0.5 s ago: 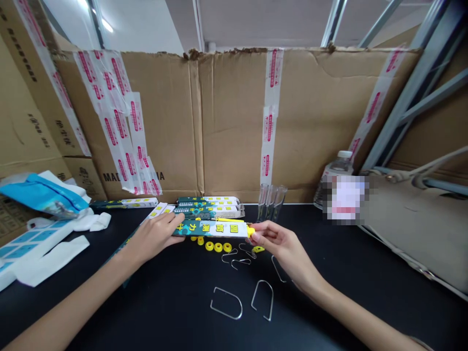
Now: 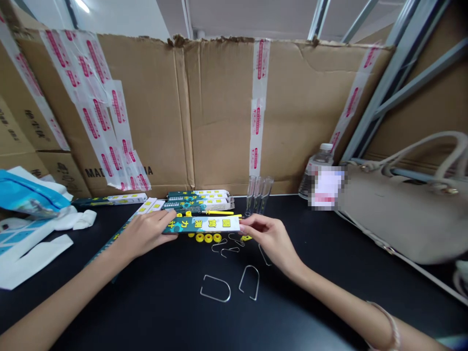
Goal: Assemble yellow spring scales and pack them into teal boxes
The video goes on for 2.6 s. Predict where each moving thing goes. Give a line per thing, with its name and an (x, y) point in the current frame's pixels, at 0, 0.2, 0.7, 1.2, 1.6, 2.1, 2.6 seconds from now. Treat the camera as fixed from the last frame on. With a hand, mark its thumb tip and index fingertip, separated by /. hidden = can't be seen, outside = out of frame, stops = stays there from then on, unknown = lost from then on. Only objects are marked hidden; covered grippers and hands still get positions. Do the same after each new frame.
right hand: (239, 224)/(239, 227) (240, 223)/(237, 213) (244, 223)/(236, 218) (242, 222)/(236, 208) (244, 219)/(238, 204) (238, 227)/(238, 219) (244, 220)/(242, 204)

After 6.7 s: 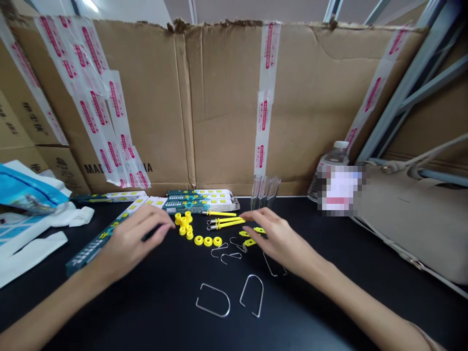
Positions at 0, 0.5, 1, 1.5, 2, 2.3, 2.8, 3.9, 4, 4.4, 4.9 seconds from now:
yellow rod with metal spring: (227, 225) (224, 225) (226, 228) (221, 243) (216, 237) (213, 242) (215, 238) (204, 246) (203, 242) (189, 235) (196, 244)
left hand: (165, 229)/(171, 234) (208, 236)/(202, 257) (211, 233)/(205, 251) (212, 254)/(213, 234) (202, 238)/(201, 234) (198, 232)/(201, 238) (204, 240)/(203, 236) (210, 246)/(206, 243) (207, 238)/(206, 239) (195, 225)/(197, 229) (205, 236)/(208, 232)
right hand: (247, 228)/(240, 221) (233, 226)/(228, 224) (230, 224)/(229, 226) (231, 246)/(227, 244) (233, 244)/(231, 243) (229, 247)/(227, 250) (232, 239)/(229, 234) (213, 269)/(227, 267) (213, 275)/(223, 265) (243, 229)/(239, 231) (244, 241)/(245, 242)

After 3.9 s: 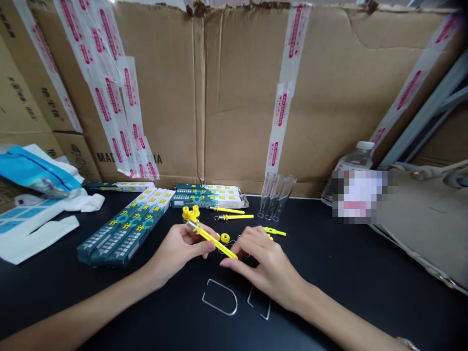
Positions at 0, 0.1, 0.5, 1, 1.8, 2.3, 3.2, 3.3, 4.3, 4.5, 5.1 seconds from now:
yellow rod with metal spring: (213, 241) (212, 237) (197, 229) (204, 238) (202, 237) (201, 238) (196, 233) (196, 233) (198, 237) stops
small metal spring: hidden hidden hidden hidden hidden hidden (224, 245) (224, 246) (226, 249) (226, 252) (245, 228)
left hand: (219, 241)/(215, 238) (217, 233)/(215, 234) (205, 219)/(205, 223) (215, 231)/(216, 227) (212, 229)/(214, 226) (213, 230)/(214, 228) (226, 245)/(204, 238) (226, 244)/(203, 236) (224, 249)/(204, 235) (225, 251)/(204, 236) (214, 224)/(208, 243)
right hand: (222, 265)/(235, 265) (221, 271)/(231, 262) (254, 227)/(249, 229) (255, 240)/(255, 241) (254, 252)/(245, 242) (253, 250)/(248, 247) (227, 250)/(220, 236) (226, 251)/(221, 236) (226, 254)/(224, 250) (227, 255)/(223, 252) (251, 229)/(244, 226)

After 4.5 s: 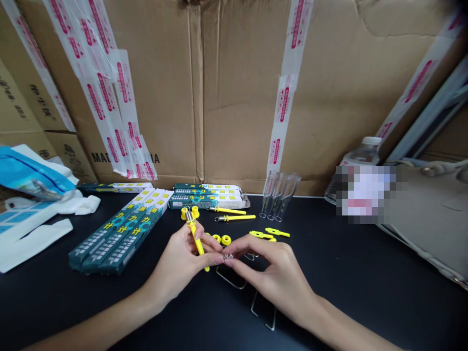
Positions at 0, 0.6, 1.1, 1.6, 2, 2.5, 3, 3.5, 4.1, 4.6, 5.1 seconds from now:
yellow rod with metal spring: (197, 241) (199, 242) (200, 242) (200, 243) (201, 243) (198, 256) (198, 263) (196, 264) (196, 255) (204, 237) (206, 239)
yellow ring cap: (226, 240) (226, 240) (226, 240) (226, 240) (226, 240) (226, 240) (226, 240) (226, 240) (226, 240) (233, 247) (230, 253)
small metal spring: (227, 256) (247, 229) (246, 232) (246, 230) stops
left hand: (226, 255)/(204, 239) (214, 226)/(208, 246) (209, 224)/(207, 244) (211, 225)/(210, 243) (205, 221)/(213, 242) (213, 226)/(216, 233) (215, 231)/(215, 236) (215, 231)/(215, 235) (211, 223)/(213, 229) (213, 232)/(199, 228) (213, 234)/(200, 231)
right hand: (228, 260)/(224, 256) (253, 230)/(246, 227) (250, 228)/(244, 223) (252, 225)/(244, 224) (254, 224)/(244, 222) (247, 237)/(260, 263) (249, 235)/(260, 261) (260, 221)/(270, 240) (228, 242)/(222, 230) (233, 251)/(226, 242) (225, 259)/(221, 251)

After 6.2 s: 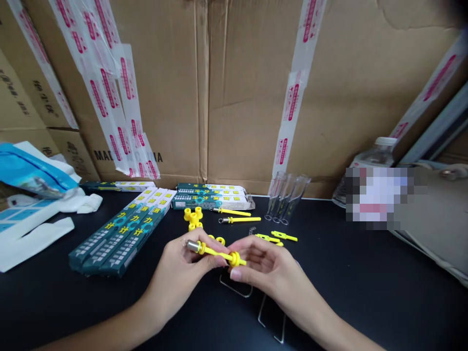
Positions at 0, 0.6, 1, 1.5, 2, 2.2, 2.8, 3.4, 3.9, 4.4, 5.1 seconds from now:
yellow rod with metal spring: (214, 253) (213, 258) (220, 262) (223, 246) (216, 245) (213, 244) (205, 236) (204, 240) (211, 241) stops
yellow ring cap: (234, 259) (232, 272) (234, 268) (224, 245) (224, 252) (221, 251) (211, 241) (214, 247) (217, 251) (216, 254) (213, 248)
left hand: (229, 255)/(222, 256) (229, 256)/(220, 264) (236, 276)/(223, 262) (227, 240)/(220, 240) (230, 253)/(228, 244) (230, 260)/(223, 243) (223, 240)/(216, 238) (227, 253)/(220, 239) (229, 254)/(231, 247) (228, 258)/(232, 243) (224, 246)/(230, 244)
right hand: (227, 274)/(229, 255) (229, 264)/(225, 274) (235, 253)/(237, 259) (234, 263)/(229, 249) (234, 267)/(231, 248) (231, 275)/(231, 249) (274, 232)/(263, 232) (274, 238)/(261, 242) (263, 248)/(245, 240) (250, 271)/(221, 252) (273, 232)/(261, 231)

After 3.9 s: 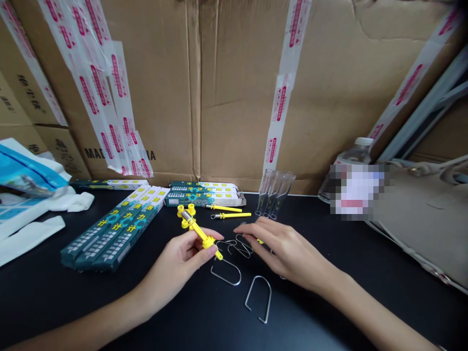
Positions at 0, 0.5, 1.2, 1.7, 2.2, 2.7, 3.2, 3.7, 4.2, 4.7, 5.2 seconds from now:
yellow rod with metal spring: (203, 235) (203, 237) (203, 237) (198, 232) (200, 233) (195, 230) (200, 235) (200, 235) (194, 227) (191, 228) (195, 233)
yellow ring cap: (208, 243) (207, 245) (203, 240) (199, 236) (202, 237) (196, 234) (199, 234) (200, 235) (193, 226) (193, 231) (196, 234)
left hand: (220, 246)/(222, 239) (219, 250)/(223, 237) (215, 239)/(221, 237) (211, 234)/(219, 235) (215, 236)/(216, 242) (212, 232)/(213, 234) (213, 232)/(216, 225) (215, 236)/(217, 230) (208, 224)/(208, 226) (210, 229)/(206, 228) (212, 236)/(209, 232)
right hand: (251, 240)/(235, 233) (239, 261)/(212, 244) (261, 226)/(250, 225) (268, 227)/(252, 229) (263, 239)/(254, 254) (260, 238)/(247, 251) (274, 221)/(261, 228) (278, 218)/(264, 224) (268, 223)/(253, 228) (241, 255)/(234, 247) (245, 247)/(241, 251)

